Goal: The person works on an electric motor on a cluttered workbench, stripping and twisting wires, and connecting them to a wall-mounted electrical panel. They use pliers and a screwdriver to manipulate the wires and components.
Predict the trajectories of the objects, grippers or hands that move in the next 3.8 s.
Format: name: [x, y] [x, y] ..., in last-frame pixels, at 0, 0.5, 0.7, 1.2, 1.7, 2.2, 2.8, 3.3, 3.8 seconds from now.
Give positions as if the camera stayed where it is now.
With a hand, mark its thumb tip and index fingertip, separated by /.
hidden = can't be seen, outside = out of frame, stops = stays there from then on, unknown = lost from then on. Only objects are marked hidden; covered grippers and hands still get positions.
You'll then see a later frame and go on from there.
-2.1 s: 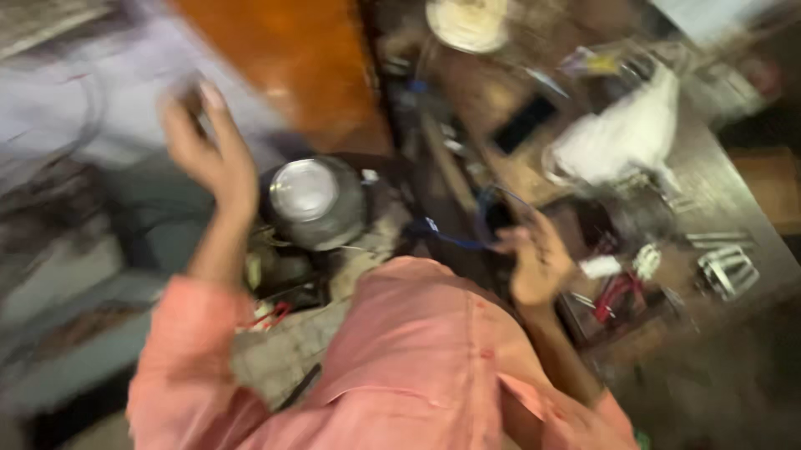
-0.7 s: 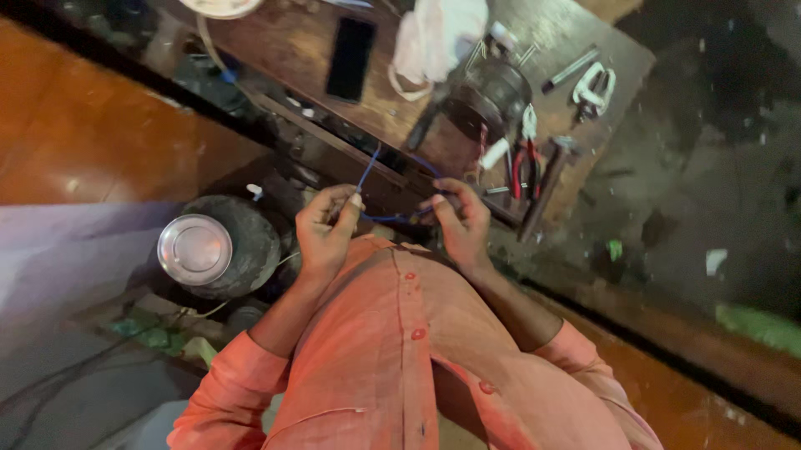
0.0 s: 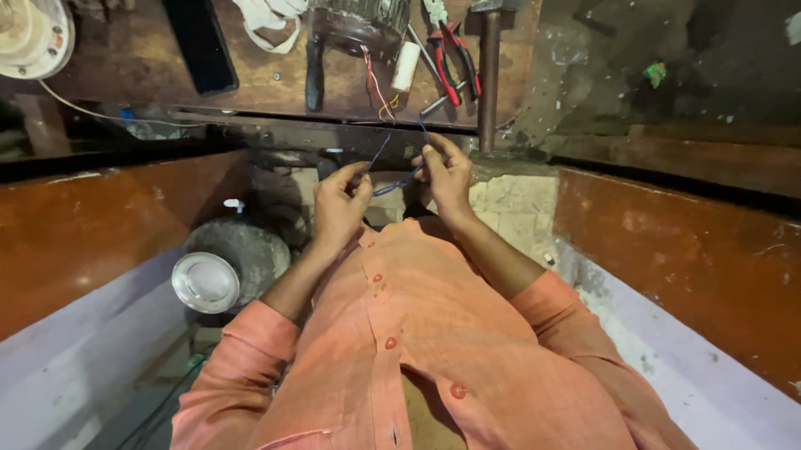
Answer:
blue test wire: [394, 186] [396, 184] [396, 184] [397, 183] [398, 167] [396, 164] [399, 179] stops
left hand: [367, 178]/[366, 164] [371, 169]/[370, 154] [371, 165]/[369, 150] [374, 165]/[374, 150] [376, 163]/[374, 148] [373, 163]/[372, 147] stops
right hand: [427, 148]/[425, 135] [429, 147]/[425, 133] [429, 147]/[425, 133] [430, 147]/[426, 135] [430, 100]/[428, 90] [425, 92]/[423, 83] [433, 133]/[431, 121] [431, 142]/[428, 131] [432, 143]/[429, 131]

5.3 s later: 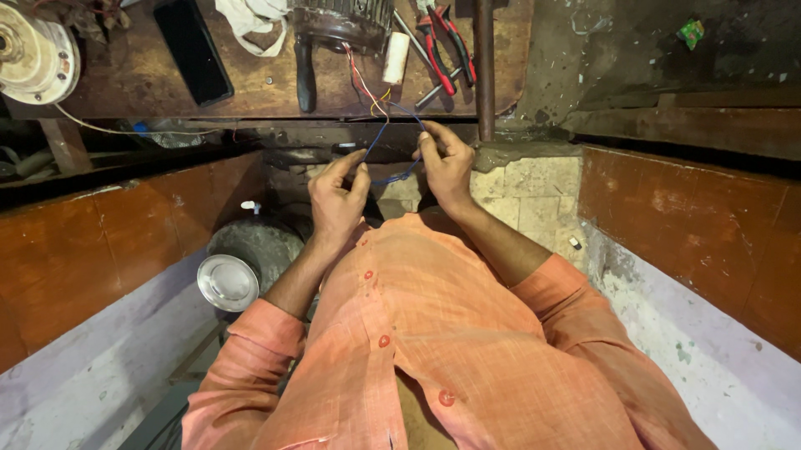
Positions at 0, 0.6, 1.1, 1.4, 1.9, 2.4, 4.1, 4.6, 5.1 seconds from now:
blue test wire: [397, 177] [398, 178] [398, 178] [400, 178] [382, 163] [319, 208] [305, 203] [362, 190] [394, 181]
left hand: [362, 166]/[362, 150] [362, 166]/[362, 149] [363, 165]/[363, 148] [357, 182]/[353, 165] [154, 289]/[156, 281] outside [27, 360]/[25, 358] [319, 169]/[335, 177] [370, 157]/[374, 179]
right hand: [423, 134]/[420, 123] [425, 135]/[421, 123] [426, 135]/[422, 124] [435, 144]/[436, 129] [415, 131]/[423, 114] [325, 174]/[324, 156] [340, 178]/[333, 158] [407, 160]/[408, 142] [420, 148]/[419, 128]

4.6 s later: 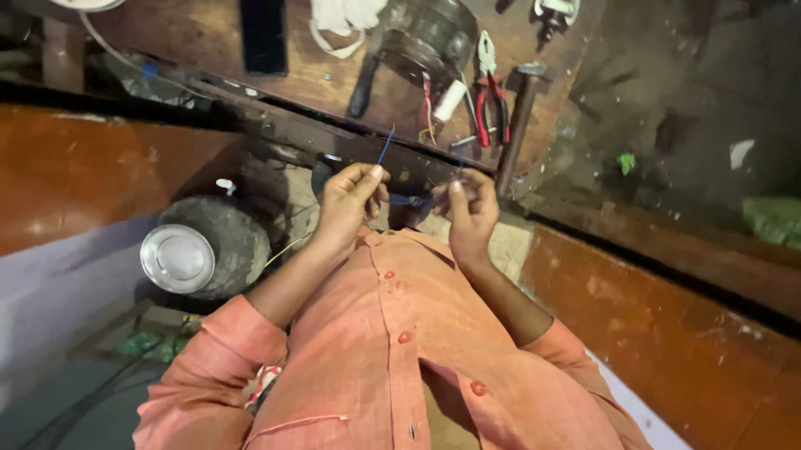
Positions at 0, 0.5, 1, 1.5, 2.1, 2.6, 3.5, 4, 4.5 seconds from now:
blue test wire: [407, 200] [426, 202] [427, 201] [425, 200] [432, 197] [434, 201] [435, 201] [428, 199] [427, 199]
left hand: [377, 169]/[386, 181] [415, 173]/[411, 194] [419, 170]/[415, 190] [420, 169]/[416, 188] [424, 178]/[422, 195] [404, 183]/[410, 196] [412, 175]/[412, 191] [419, 171]/[415, 188] [416, 170]/[412, 187]
right hand: [456, 186]/[460, 172] [457, 181]/[459, 164] [453, 176]/[454, 162] [451, 176]/[450, 162] [461, 178]/[463, 163] [470, 185]/[472, 171] [467, 183]/[469, 165] [454, 178]/[454, 159] [453, 176]/[453, 157]

